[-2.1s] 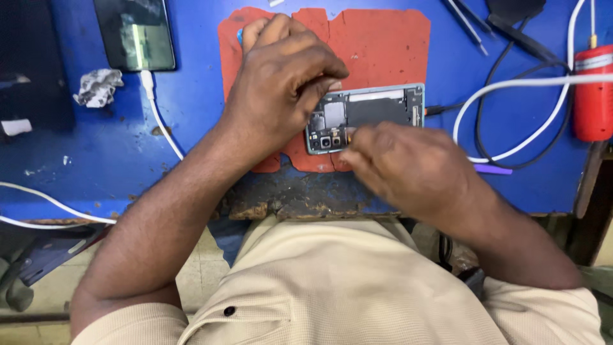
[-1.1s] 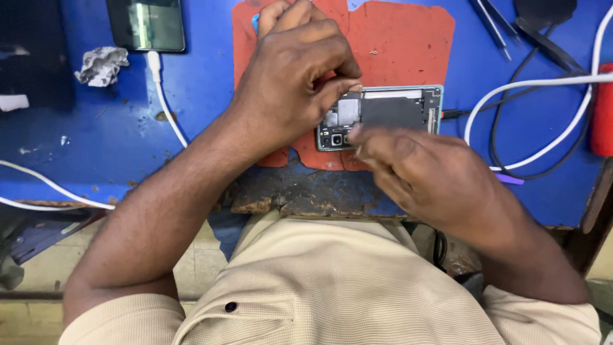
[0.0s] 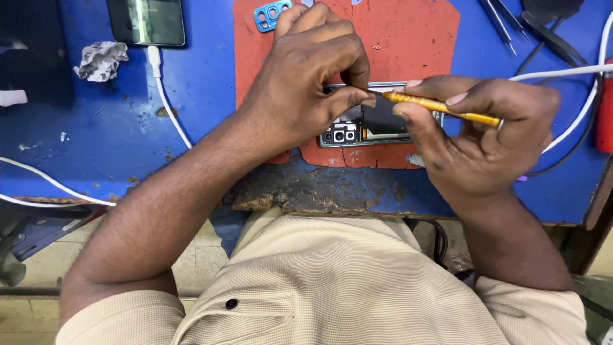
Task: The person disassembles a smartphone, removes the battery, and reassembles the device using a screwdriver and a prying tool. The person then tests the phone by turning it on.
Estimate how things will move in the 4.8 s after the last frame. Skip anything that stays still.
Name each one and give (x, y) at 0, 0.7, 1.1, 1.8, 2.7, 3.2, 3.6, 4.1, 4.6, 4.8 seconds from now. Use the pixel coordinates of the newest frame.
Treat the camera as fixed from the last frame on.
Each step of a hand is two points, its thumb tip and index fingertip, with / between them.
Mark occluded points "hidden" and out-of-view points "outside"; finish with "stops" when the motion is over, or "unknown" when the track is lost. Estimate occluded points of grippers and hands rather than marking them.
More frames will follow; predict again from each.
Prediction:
opened light-blue smartphone: (381, 115) (383, 112) (360, 113) stops
gold precision screwdriver: (436, 106) (521, 102) (469, 108) (435, 98) (448, 92) (451, 22) (466, 26) (455, 37) (453, 62) (451, 63)
left hand: (370, 104)/(347, 89) (376, 156)/(369, 78) (347, 161)/(349, 81) (354, 140)/(347, 81) (354, 118)/(374, 113) (353, 93)/(359, 88) (340, 68)/(343, 63) (344, 65)/(349, 55) (369, 84)/(361, 74) (368, 84)/(360, 75)
right hand: (409, 103)/(473, 91) (493, 94)/(555, 83) (451, 103)/(491, 95) (429, 102)/(456, 92) (415, 93)/(443, 75) (434, 34)/(474, 7) (463, 27)/(500, 3) (441, 44)/(485, 32) (439, 65)/(488, 59) (439, 67)/(486, 61)

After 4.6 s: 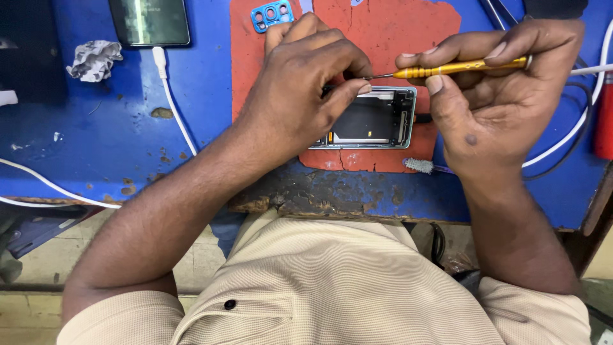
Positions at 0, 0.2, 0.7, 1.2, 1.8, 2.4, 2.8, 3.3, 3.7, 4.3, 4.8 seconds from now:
gold precision screwdriver: (452, 68) (451, 69) (449, 73) (489, 89) (456, 102) (455, 103) (491, 125) (454, 162) (442, 159) (450, 153) (438, 154)
left hand: (368, 88)/(359, 78) (367, 88)/(358, 79) (365, 89)/(357, 83) (365, 94)/(357, 87) (373, 108)/(365, 94) (371, 104)/(364, 94) (366, 110)/(363, 101) (366, 152)/(367, 144) stops
right hand: (438, 70)/(488, 66) (438, 72)/(486, 68) (435, 79)/(482, 73) (466, 90)/(518, 91) (439, 102)/(496, 99) (439, 103)/(496, 100) (475, 115)/(534, 117) (440, 158)/(472, 168) (426, 167)/(451, 165) (423, 162)/(445, 160) (417, 156)/(441, 144)

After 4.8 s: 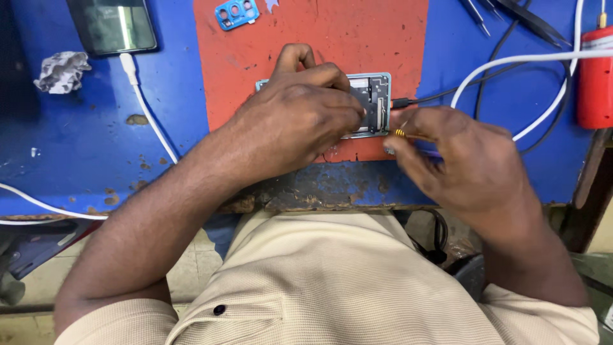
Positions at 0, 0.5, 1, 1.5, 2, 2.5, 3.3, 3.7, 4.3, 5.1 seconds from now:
gold precision screwdriver: (414, 136) (436, 127) (426, 126) (446, 107) (435, 102) (435, 101) (415, 106) (430, 95) (435, 95) (443, 93)
left hand: (342, 138)/(343, 130) (353, 129)/(351, 114) (351, 128)/(347, 115) (344, 124)/(344, 116) (341, 125)/(342, 119) (342, 124)/(343, 118) (343, 125)/(343, 119) (342, 121)/(345, 115) (346, 105)/(350, 101) (352, 108)/(344, 92)
right hand: (394, 141)/(415, 125) (411, 128)/(470, 118) (400, 124)/(457, 112) (424, 106)/(486, 93) (414, 98)/(464, 85) (415, 97)/(464, 86) (404, 102)/(437, 96) (403, 103)/(428, 89) (404, 107)/(419, 93) (411, 91)/(470, 80)

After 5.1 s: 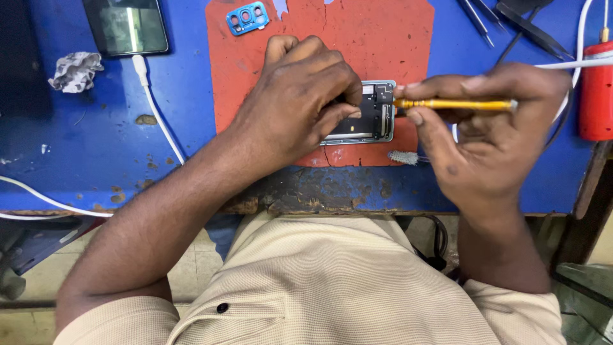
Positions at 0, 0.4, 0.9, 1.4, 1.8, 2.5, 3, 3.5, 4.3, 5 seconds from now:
opened light-blue smartphone: (334, 113) (334, 113) (334, 113) (334, 113) (334, 113) (330, 113) (355, 119) (352, 119) (355, 120) (359, 119)
gold precision screwdriver: (446, 103) (430, 117) (428, 118) (418, 110) (445, 107) (432, 105) (356, 119) (343, 122) (311, 116) (334, 105)
left hand: (356, 115)/(349, 99) (355, 117)/(345, 102) (354, 116)/(344, 101) (362, 136)/(352, 95) (43, 115)/outside (281, 159)/(256, 88) (308, 164)/(285, 89) stops
right hand: (414, 100)/(472, 91) (405, 118)/(462, 106) (402, 117)/(458, 108) (395, 112)/(455, 101) (422, 105)/(486, 103) (405, 104)/(439, 85) (342, 114)/(359, 104) (330, 119)/(343, 115) (312, 133)/(316, 119) (308, 131)/(311, 116)

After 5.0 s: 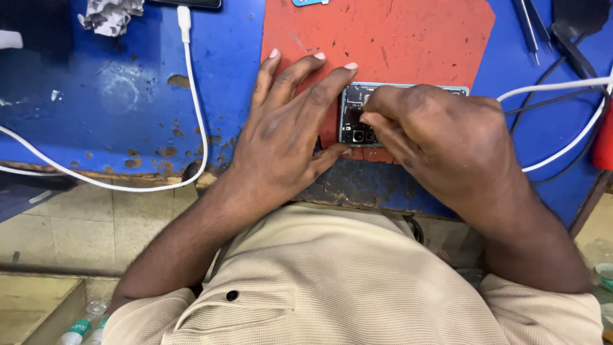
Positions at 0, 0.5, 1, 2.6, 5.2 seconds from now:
opened light-blue smartphone: (402, 115) (401, 117) (408, 120) (424, 17) (408, 113)
gold precision screwdriver: (403, 95) (421, 89) (450, 29) (483, 24) (483, 24)
red rotary glue-remover tool: (604, 142) (604, 142) (604, 142) (604, 142) (566, 267)
left hand: (344, 153)/(349, 70) (349, 156)/(354, 72) (354, 159)/(362, 93) (426, 7)/outside (306, 76)/(376, 29)
right hand: (367, 120)/(378, 104) (396, 92)/(417, 69) (465, 61)/(463, 51) (451, 64)/(503, 17) (537, 226)/(581, 230)

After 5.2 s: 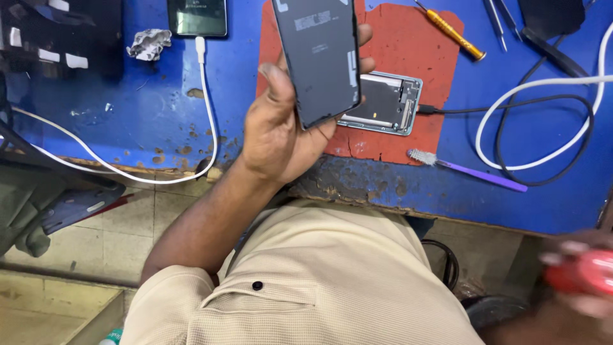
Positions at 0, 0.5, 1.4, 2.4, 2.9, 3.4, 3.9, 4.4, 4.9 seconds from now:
phone back cover: (320, 48) (270, 88) (275, 88) (283, 98) (302, 116) (313, 122) (314, 131) (296, 177) (297, 182)
red rotary glue-remover tool: (582, 273) (427, 183) (420, 192) (407, 198) (399, 199) (399, 198) (453, 168) (454, 153) (454, 158)
left hand: (269, 69)/(331, 35) (291, 157)/(311, 58) (301, 159)/(308, 51) (305, 190)/(293, 34) (314, 200)/(323, 53) (331, 203)/(333, 60) (311, 130)/(327, 64) (319, 153)/(345, 179) (323, 158)/(344, 186)
right hand: (552, 233)/(603, 236) (404, 181)/(436, 162) (399, 192)/(430, 173) (388, 202)/(417, 180) (381, 204)/(407, 178) (380, 205)/(406, 174) (424, 167)/(466, 152) (448, 157)/(459, 152) (456, 155)/(460, 158)

